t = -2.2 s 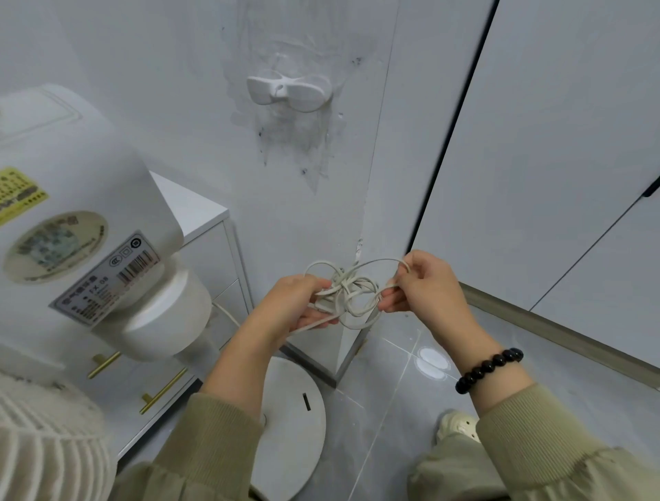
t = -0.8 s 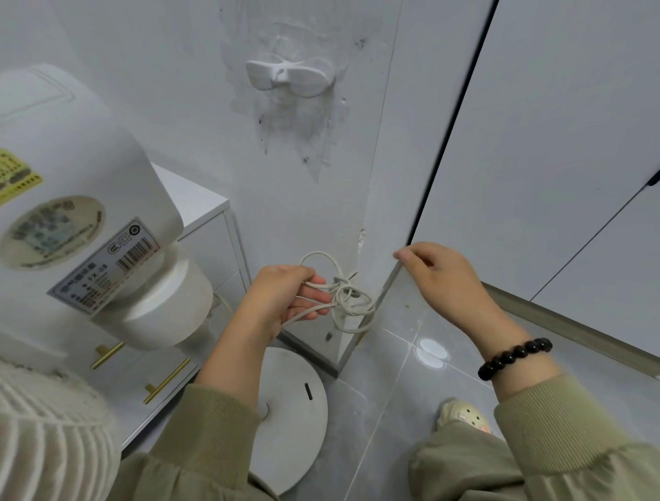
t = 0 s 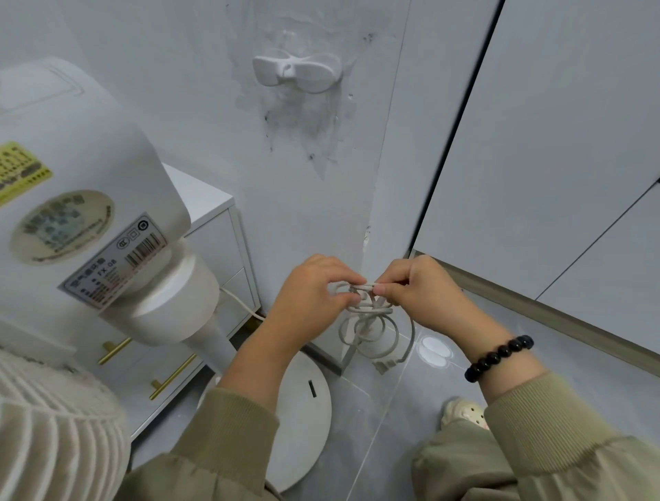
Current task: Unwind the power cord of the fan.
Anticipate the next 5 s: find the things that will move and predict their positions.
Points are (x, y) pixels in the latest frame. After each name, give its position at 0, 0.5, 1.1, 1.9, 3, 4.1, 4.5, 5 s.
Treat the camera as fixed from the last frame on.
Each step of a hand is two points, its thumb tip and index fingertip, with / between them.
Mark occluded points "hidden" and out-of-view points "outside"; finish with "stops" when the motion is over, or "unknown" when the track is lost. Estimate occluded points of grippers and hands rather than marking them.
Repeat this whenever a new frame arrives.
white fan power cord with plug: (368, 313) (363, 312) (373, 315) (381, 302) (391, 309) (370, 305) (371, 310) (370, 295)
left hand: (358, 296)/(362, 283) (326, 260)/(335, 263) (330, 266)/(338, 273) (325, 254)/(336, 261) (362, 286)/(367, 286) (343, 286)/(349, 300) (366, 282)/(352, 300) (347, 266)/(346, 283)
right hand: (371, 286)/(371, 297) (375, 275)/(377, 301) (381, 281)/(383, 306) (388, 269)/(381, 291) (395, 267)/(391, 287) (376, 297)/(373, 285) (359, 290)/(362, 289) (379, 266)/(372, 273)

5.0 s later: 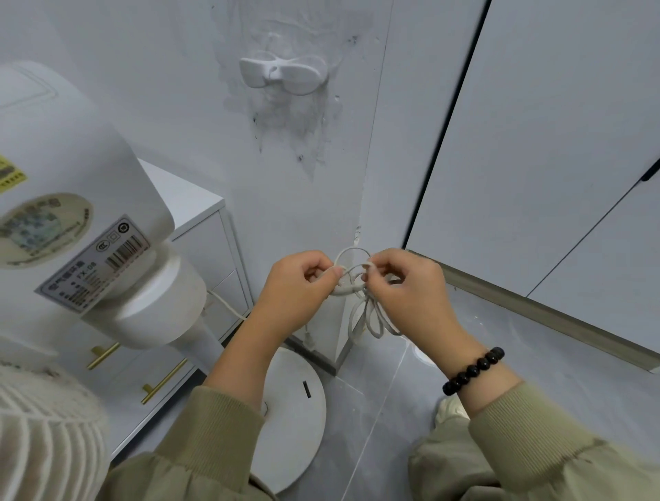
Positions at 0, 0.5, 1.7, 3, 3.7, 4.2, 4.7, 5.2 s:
white fan power cord with plug: (361, 295) (362, 303) (369, 271) (355, 315) (353, 305) (360, 290) (350, 300) (353, 285)
left hand: (338, 266)/(337, 283) (342, 276)/(341, 293) (332, 270)/(329, 281) (353, 289)/(345, 303) (330, 284)/(327, 292) (325, 264)/(319, 287) (332, 277)/(326, 302) (337, 285)/(346, 282)
right hand: (369, 266)/(363, 274) (360, 281)/(367, 289) (445, 229)/(431, 238) (342, 300)/(356, 297) (367, 287)/(370, 296) (376, 255)/(377, 278) (347, 302)/(371, 302) (362, 284)/(364, 288)

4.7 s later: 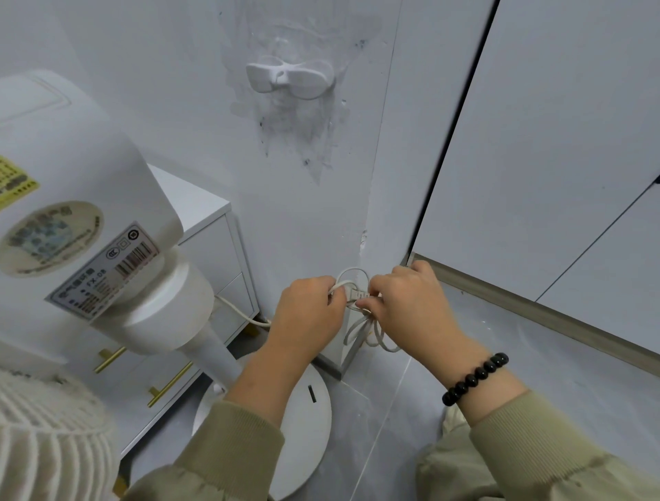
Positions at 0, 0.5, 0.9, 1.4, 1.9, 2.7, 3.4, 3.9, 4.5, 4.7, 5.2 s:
white fan power cord with plug: (357, 305) (359, 290) (363, 289) (350, 300) (368, 295) (362, 296) (394, 325) (373, 303) (361, 302) (357, 299) (367, 305)
left hand: (338, 282)/(332, 307) (343, 290)/(353, 287) (346, 291)/(356, 281) (336, 279)/(348, 289) (324, 270)/(331, 279) (316, 270)/(324, 258) (378, 334)/(380, 326) (365, 301)/(361, 297) (355, 287)/(362, 297) (340, 278)/(352, 284) (319, 271)/(332, 274)
right hand: (353, 307)/(378, 308) (368, 289)/(370, 293) (372, 290)/(371, 291) (362, 297)/(377, 310) (426, 237)/(412, 258) (403, 266)/(399, 273) (404, 257)/(401, 262) (385, 293)/(372, 285) (377, 296)/(364, 297) (372, 291)/(360, 286) (381, 312)/(386, 313)

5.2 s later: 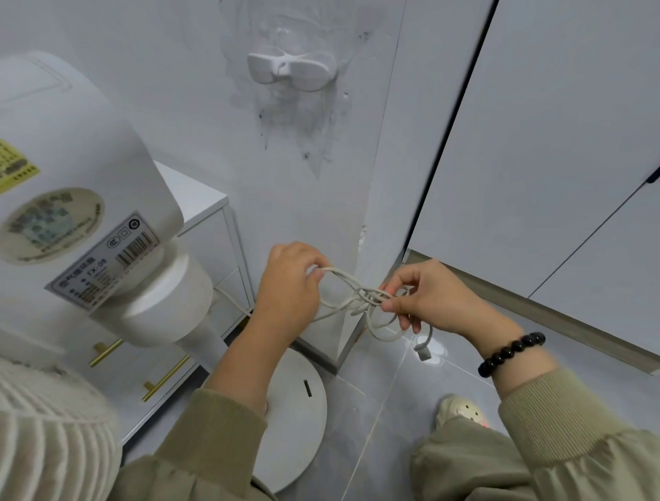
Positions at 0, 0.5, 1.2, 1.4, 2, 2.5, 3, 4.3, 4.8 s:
white fan power cord with plug: (366, 300) (364, 296) (362, 316) (364, 315) (359, 316) (362, 313) (348, 313) (396, 289) (350, 274)
left hand: (319, 266)/(331, 268) (328, 260)/(342, 271) (348, 299)/(356, 299) (328, 274)/(337, 291) (291, 277)/(307, 231) (316, 260)/(323, 271) (294, 259)/(308, 258) (352, 323)/(360, 301) (330, 289)/(337, 298)
right hand: (380, 307)/(385, 308) (377, 302)/(387, 299) (369, 311)/(376, 310) (371, 302)/(375, 310) (363, 308)/(375, 318) (368, 299)/(379, 312) (378, 310)/(363, 313) (406, 253)/(400, 256) (417, 241)/(405, 245)

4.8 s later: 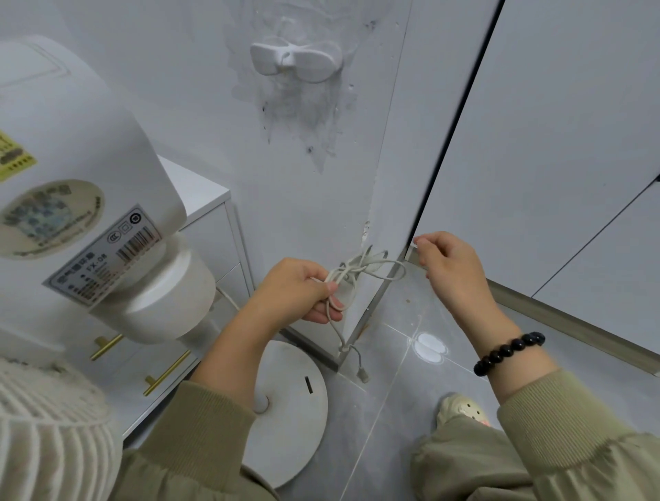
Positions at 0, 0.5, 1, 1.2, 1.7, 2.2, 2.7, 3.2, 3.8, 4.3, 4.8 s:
white fan power cord with plug: (353, 271) (344, 279) (370, 293) (371, 293) (359, 287) (364, 300) (366, 299) (371, 276) (365, 277) (371, 283) (368, 269)
left hand: (333, 285)/(340, 295) (334, 286)/(339, 293) (335, 290)/(341, 302) (332, 282)/(337, 299) (335, 277)/(342, 291) (337, 281)/(344, 298) (324, 280)/(336, 295) (316, 246)/(333, 258) (309, 264)/(331, 229) (351, 273)/(353, 288) (345, 265)/(351, 289)
right hand: (422, 238)/(410, 242) (369, 281)/(351, 268) (404, 245)/(397, 264) (426, 257)/(419, 261) (394, 254)/(390, 277) (412, 282)/(382, 240) (474, 250)/(453, 241) (417, 254)/(413, 275) (385, 254)/(370, 271) (390, 259)/(384, 263) (442, 234)/(431, 239)

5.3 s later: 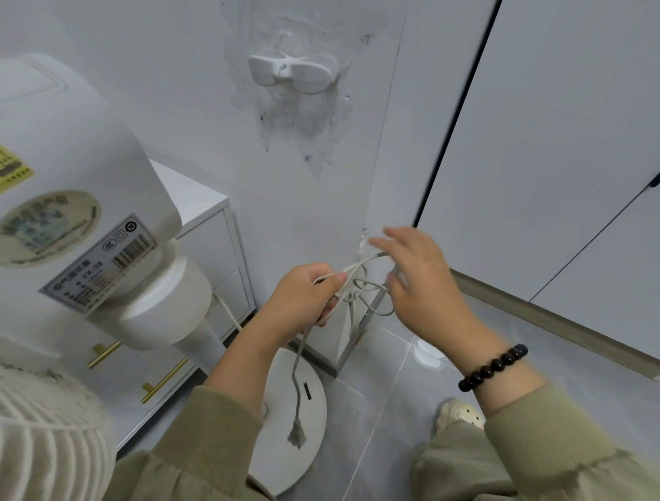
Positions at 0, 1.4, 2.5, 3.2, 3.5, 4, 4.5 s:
white fan power cord with plug: (354, 285) (356, 318) (363, 308) (358, 307) (366, 306) (354, 312) (360, 303)
left hand: (342, 268)/(335, 295) (350, 301)/(345, 307) (334, 265)/(348, 292) (337, 287)/(334, 298) (338, 308)/(352, 301) (347, 325)/(358, 304) (350, 303)/(346, 321)
right hand: (397, 275)/(373, 242) (370, 288)/(366, 280) (424, 275)/(396, 255) (382, 275)/(370, 280) (384, 264)/(377, 244) (378, 269)/(383, 280) (440, 268)/(426, 224)

